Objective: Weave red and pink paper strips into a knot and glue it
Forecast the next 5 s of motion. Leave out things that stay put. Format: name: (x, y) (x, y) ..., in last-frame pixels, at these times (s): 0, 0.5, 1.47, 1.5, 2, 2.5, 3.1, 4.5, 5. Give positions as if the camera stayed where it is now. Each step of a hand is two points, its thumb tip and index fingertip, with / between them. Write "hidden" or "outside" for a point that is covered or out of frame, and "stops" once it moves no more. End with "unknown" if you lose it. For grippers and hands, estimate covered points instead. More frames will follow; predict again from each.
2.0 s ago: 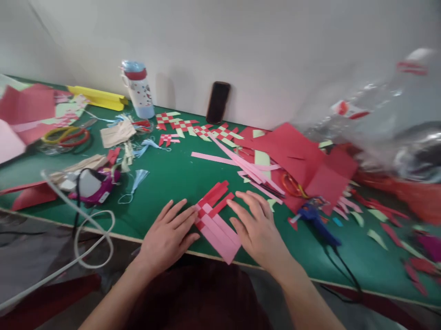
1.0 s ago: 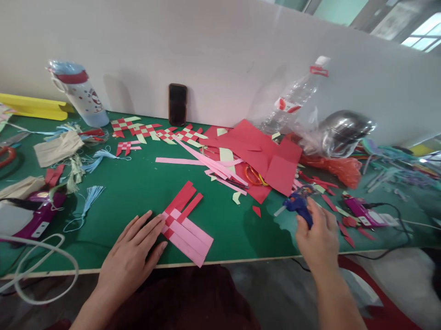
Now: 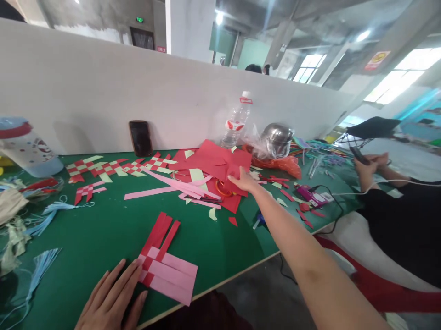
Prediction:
red and pink woven paper strips: (164, 261) (166, 259) (153, 246) (152, 246) (158, 262) (158, 274) (162, 270) (158, 267) (161, 271)
red paper sheet: (240, 168) (237, 164) (224, 169) stops
left hand: (140, 295)/(143, 264) (142, 293)/(143, 263) (138, 285)/(141, 260) (138, 284)/(141, 260) (139, 284)/(141, 263) (136, 294)/(139, 275) (149, 292)/(147, 265) outside/(163, 289) (169, 329)/(165, 288)

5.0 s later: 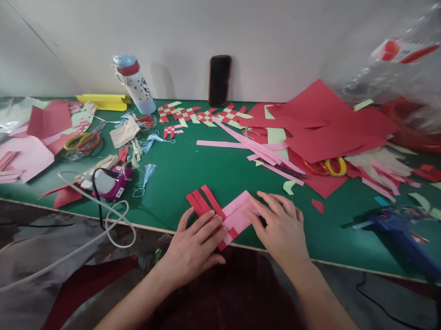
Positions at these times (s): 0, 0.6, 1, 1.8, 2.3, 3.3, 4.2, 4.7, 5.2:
blue hot glue gun: (394, 229) (394, 229) (394, 229) (394, 229) (399, 231) (347, 244) (271, 240) (272, 242) (276, 242)
left hand: (226, 259)/(226, 230) (226, 260)/(227, 230) (225, 260)/(229, 236) (221, 229)/(231, 225) (223, 232)/(230, 232) stops
right hand: (252, 208)/(250, 199) (251, 223)/(244, 217) (244, 246)/(235, 243) (244, 245)/(234, 241) (389, 231)/(412, 214) (323, 256)/(310, 230) (272, 250)/(261, 229) (272, 252)/(262, 229) (277, 254)/(265, 231)

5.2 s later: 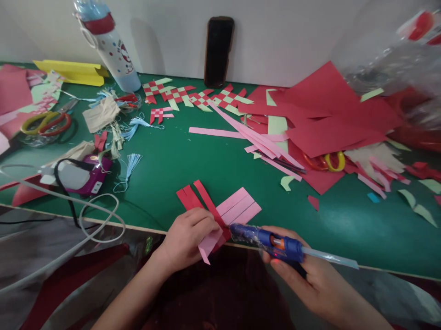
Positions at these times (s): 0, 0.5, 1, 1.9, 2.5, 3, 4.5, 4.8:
blue hot glue gun: (271, 243) (265, 242) (267, 243) (387, 211) (363, 211) stops
left hand: (219, 234)/(219, 234) (220, 235)/(219, 235) (220, 234)/(219, 234) (215, 234)/(221, 238) (215, 267)/(219, 214) (213, 247)/(220, 214) (205, 275)/(217, 228) (207, 274)/(219, 226)
right hand: (272, 256)/(262, 232) (267, 256)/(256, 230) (267, 257)/(256, 231) (359, 220)/(384, 191) (285, 238)/(280, 216) (225, 242)/(218, 225) (228, 240)/(222, 221) (227, 240)/(221, 221)

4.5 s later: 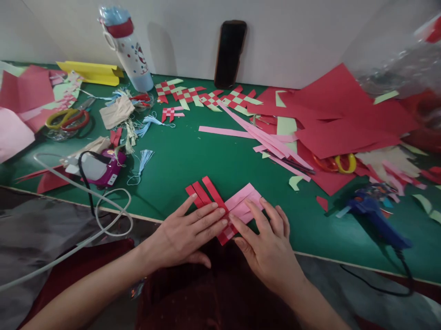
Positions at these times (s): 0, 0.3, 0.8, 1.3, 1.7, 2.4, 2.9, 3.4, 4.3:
red and pink woven paper strips: (226, 211) (226, 210) (225, 210) (224, 210) (225, 218) (247, 209) (234, 214) (226, 207) (234, 203)
left hand: (213, 267)/(225, 223) (215, 266)/(227, 221) (216, 264)/(227, 220) (212, 250)/(223, 212) (209, 242)/(217, 209) (232, 213)/(231, 217) (217, 236)/(226, 219) (210, 222)/(215, 202) (232, 247)/(233, 209)
right hand: (236, 234)/(230, 216) (234, 234)/(229, 216) (233, 227)/(233, 199) (238, 227)/(245, 194) (239, 238)/(226, 225) (258, 205)/(253, 182) (243, 193)/(229, 177) (239, 187)/(227, 178) (243, 242)/(234, 226)

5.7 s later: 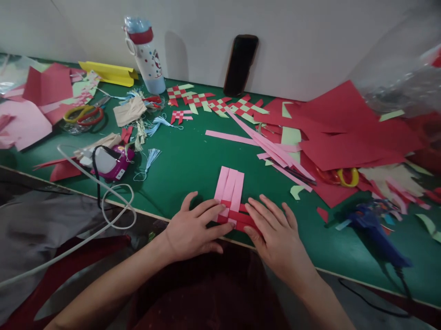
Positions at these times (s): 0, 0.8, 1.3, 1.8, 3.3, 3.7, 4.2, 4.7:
left hand: (225, 250)/(232, 226) (236, 223)/(244, 202) (236, 219)/(243, 204) (234, 240)/(232, 215) (245, 229)/(231, 200) (243, 227)/(231, 202) (236, 231)/(232, 211) (233, 246)/(232, 219)
right hand: (246, 225)/(242, 206) (245, 226)/(245, 200) (246, 226)/(242, 207) (247, 226)/(242, 209) (236, 184)/(225, 177) unknown

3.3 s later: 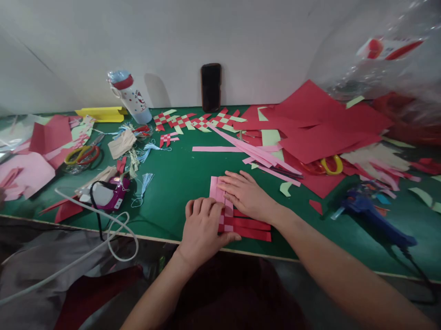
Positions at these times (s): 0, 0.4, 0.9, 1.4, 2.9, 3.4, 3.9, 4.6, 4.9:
blue hot glue gun: (368, 212) (368, 212) (368, 212) (368, 212) (367, 208) (359, 227) (348, 256) (268, 235) (266, 235)
left hand: (242, 235)/(224, 208) (240, 234)/(225, 210) (232, 239)/(226, 219) (233, 256)/(228, 227) (232, 228)/(234, 220) (230, 227)/(233, 223) (243, 234)/(233, 228) (217, 225)/(228, 223) (218, 225)/(228, 223)

